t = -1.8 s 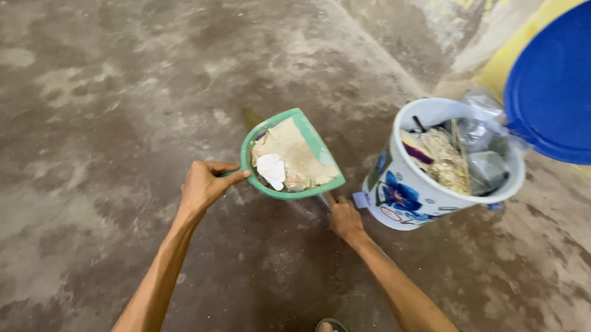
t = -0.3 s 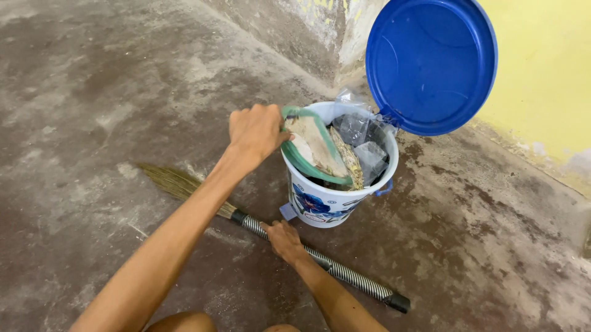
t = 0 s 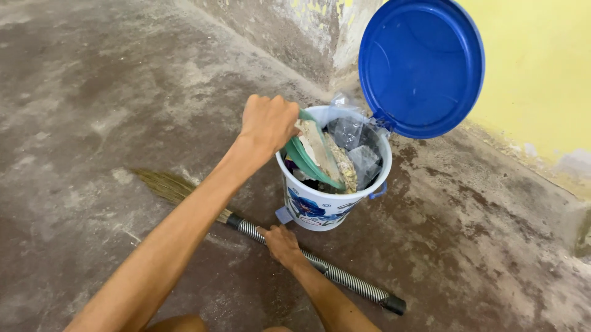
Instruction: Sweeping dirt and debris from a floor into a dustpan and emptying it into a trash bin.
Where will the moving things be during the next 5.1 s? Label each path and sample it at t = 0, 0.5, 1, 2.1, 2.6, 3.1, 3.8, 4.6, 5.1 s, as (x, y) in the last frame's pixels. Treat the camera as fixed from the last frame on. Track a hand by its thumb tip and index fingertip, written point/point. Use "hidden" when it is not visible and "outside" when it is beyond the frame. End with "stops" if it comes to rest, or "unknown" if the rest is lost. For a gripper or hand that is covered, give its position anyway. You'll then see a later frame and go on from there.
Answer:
green plastic dustpan: (314, 152) (307, 132) (314, 118) (257, 95) (148, 179) (99, 211) outside outside outside
grass broom with striped handle: (254, 231) (251, 232) (251, 231) (256, 234) (252, 230) (232, 201) (193, 151) (138, 225) (104, 294)
left hand: (297, 134)/(283, 124) (293, 109)/(290, 112) (279, 113)/(275, 118) (225, 127)/(213, 112) (136, 217)/(128, 220) (93, 257)/(90, 261) outside outside outside
right hand: (274, 244)/(258, 228) (275, 240)/(258, 228) (274, 242)/(258, 227) (272, 249)/(269, 228) (270, 248)/(277, 231) (238, 220)/(248, 216) (210, 213)/(230, 191) outside unknown

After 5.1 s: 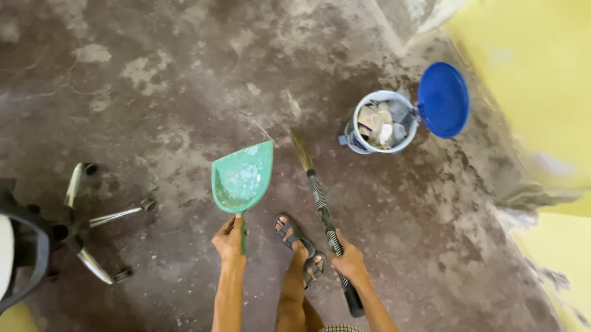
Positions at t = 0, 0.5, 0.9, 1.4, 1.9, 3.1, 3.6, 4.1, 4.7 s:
green plastic dustpan: (242, 179) (261, 188) (261, 189) (259, 189) (240, 195) (166, 202) (152, 202) (149, 202) (142, 207)
grass broom with striped handle: (321, 203) (380, 224) (336, 221) (358, 243) (323, 243) (274, 206) (267, 230) (245, 194) (250, 193)
left hand: (239, 216)/(238, 216) (256, 228)/(256, 226) (259, 230)/(254, 223) (259, 230)/(252, 223) (242, 240)/(235, 233) (182, 248)/(176, 243) (170, 247)/(165, 244) (172, 245)/(167, 242) (165, 250)/(159, 247)
right hand: (332, 253)/(339, 229) (367, 269)/(384, 252) (343, 263)/(344, 245) (356, 288)/(366, 263) (313, 276)/(332, 257) (266, 245)/(275, 232) (255, 246)/(258, 244) (247, 236)/(260, 209) (260, 234)/(259, 224)

